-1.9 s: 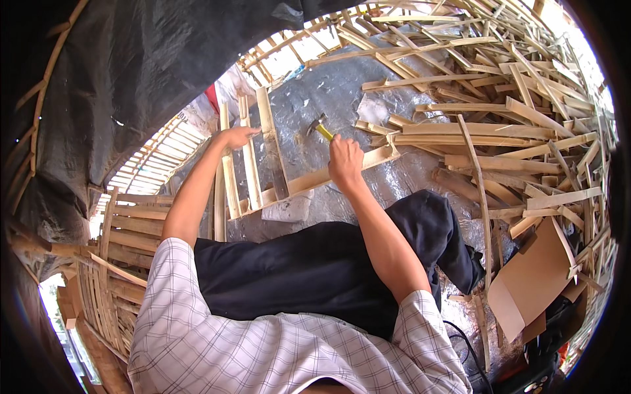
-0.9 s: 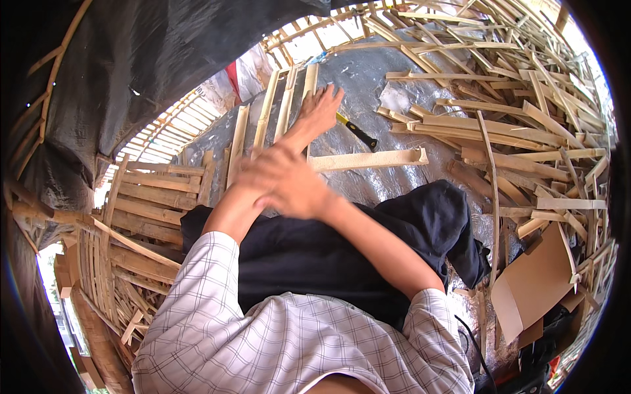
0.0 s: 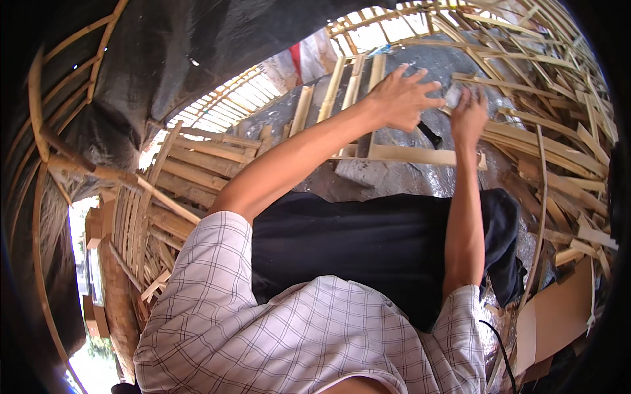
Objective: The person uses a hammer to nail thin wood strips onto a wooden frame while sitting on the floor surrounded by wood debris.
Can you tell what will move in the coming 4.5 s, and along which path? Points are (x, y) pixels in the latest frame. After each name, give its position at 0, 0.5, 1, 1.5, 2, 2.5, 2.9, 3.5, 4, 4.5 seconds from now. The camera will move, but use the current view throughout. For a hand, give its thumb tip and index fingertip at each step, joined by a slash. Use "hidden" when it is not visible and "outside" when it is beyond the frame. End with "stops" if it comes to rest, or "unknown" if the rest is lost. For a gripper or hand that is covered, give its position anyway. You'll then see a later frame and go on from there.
left hand: (417, 110)/(442, 100) (420, 120)/(436, 99) (436, 140)/(440, 130) (439, 150)/(443, 139) (448, 159)/(453, 146) (473, 178)/(480, 163) (490, 192)/(504, 172) (267, 176)/(266, 163) (265, 164)/(261, 160) (267, 166)/(265, 160)
right hand: (461, 91)/(466, 85) (448, 86)/(455, 75) (402, 95)/(399, 76) (318, 165)/(318, 144) (323, 155)/(332, 139) (371, 132)/(385, 155) (335, 149)/(367, 151) (312, 268)/(309, 252) (283, 340)/(272, 335) (300, 291)/(300, 288)

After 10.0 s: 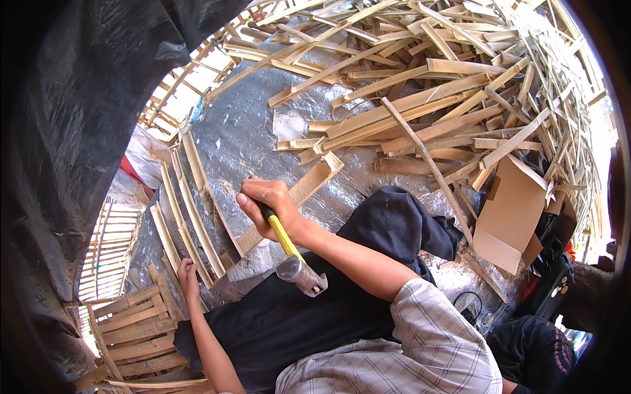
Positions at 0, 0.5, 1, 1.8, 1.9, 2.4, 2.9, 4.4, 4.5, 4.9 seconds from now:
claw hammer with yellow and black handle: (281, 236) (288, 223) (275, 229) (237, 185) (237, 173) (249, 125) (252, 137) (252, 169) (249, 169) (251, 184)
short pale bamboo strip: (439, 42) (439, 42) (439, 42) (439, 42) (439, 42) (439, 42) (439, 42) (219, 186) stops
left hand: (195, 263)/(193, 267) (194, 264)/(193, 268) (187, 263)/(186, 259) (191, 265)/(189, 270) (188, 267)/(186, 267) (377, 94)/(394, 83) (431, 72)/(446, 59) (246, 217)/(251, 208) (250, 217)/(255, 210) (208, 235)/(197, 235)
right hand: (240, 196)/(254, 205) (244, 190)/(255, 202) (239, 192)/(253, 202) (248, 186)/(246, 190) (252, 185)/(246, 185) (256, 171)/(252, 153) (249, 186)/(251, 168) (247, 194)/(267, 188) (248, 197)/(268, 190) (257, 209)/(264, 199)

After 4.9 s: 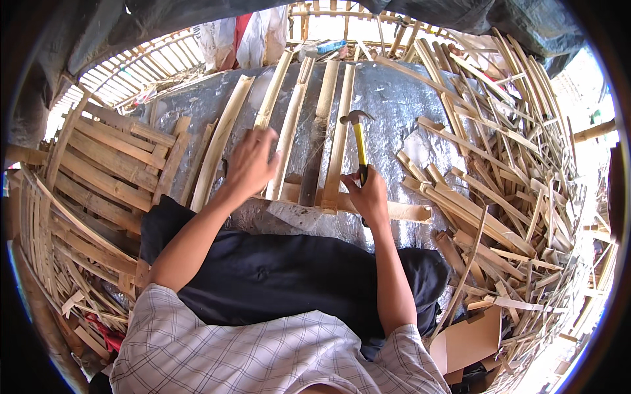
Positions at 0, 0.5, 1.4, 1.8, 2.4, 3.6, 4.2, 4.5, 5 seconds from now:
claw hammer with yellow and black handle: (362, 158) (349, 164) (345, 166) (357, 165) (376, 155) (373, 166) (354, 165) (346, 160) (342, 164)
left hand: (282, 152)/(272, 143) (272, 135)/(254, 122) (263, 125)/(247, 105) (319, 157)/(314, 156) (305, 155)/(308, 145) (323, 157)/(318, 146) (328, 180)/(329, 151) (324, 178)/(328, 149) (321, 182)/(328, 159)
right hand: (345, 178)/(358, 178) (345, 184)/(355, 183) (335, 192)/(347, 190) (334, 189)/(349, 190) (352, 178)/(366, 184) (353, 183)/(362, 184) (333, 185)/(344, 186) (333, 188)/(343, 178) (328, 193)/(341, 184)

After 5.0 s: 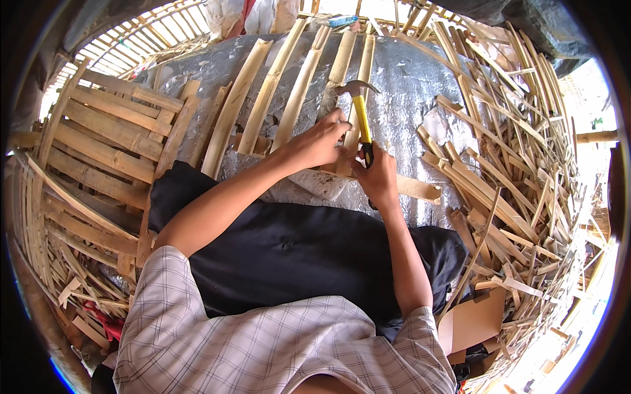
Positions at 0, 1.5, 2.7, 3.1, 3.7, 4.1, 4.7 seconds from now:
left hand: (342, 151)/(350, 128) (227, 95)/(224, 90) (341, 153)/(349, 141) (343, 156)/(349, 143) (345, 161)/(351, 144) (347, 160)/(351, 148) (347, 162)/(348, 154)

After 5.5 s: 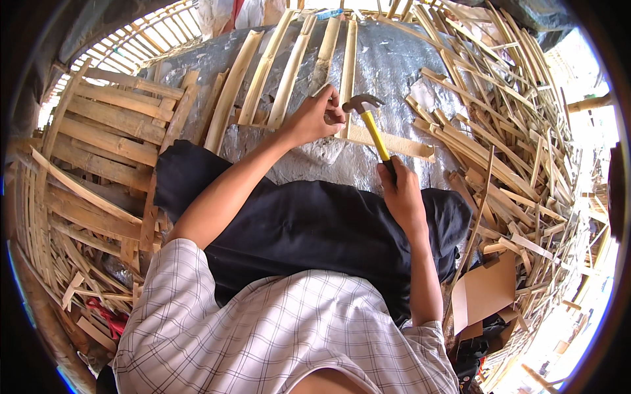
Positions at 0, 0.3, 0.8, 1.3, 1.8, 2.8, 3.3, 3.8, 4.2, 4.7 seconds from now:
left hand: (342, 125)/(335, 106) (344, 124)/(336, 106) (346, 124)/(339, 107) (346, 126)/(339, 108) (346, 126)/(338, 108) (340, 135)/(346, 104) (336, 138)/(347, 110) stops
right hand: (382, 165)/(389, 165) (389, 171)/(398, 163) (387, 172)/(396, 164) (387, 172)/(396, 162) (386, 174)/(395, 166) (383, 175)/(394, 163) (385, 171)/(395, 163) (385, 170)/(393, 166) (385, 169)/(393, 161) (391, 164)/(400, 156)

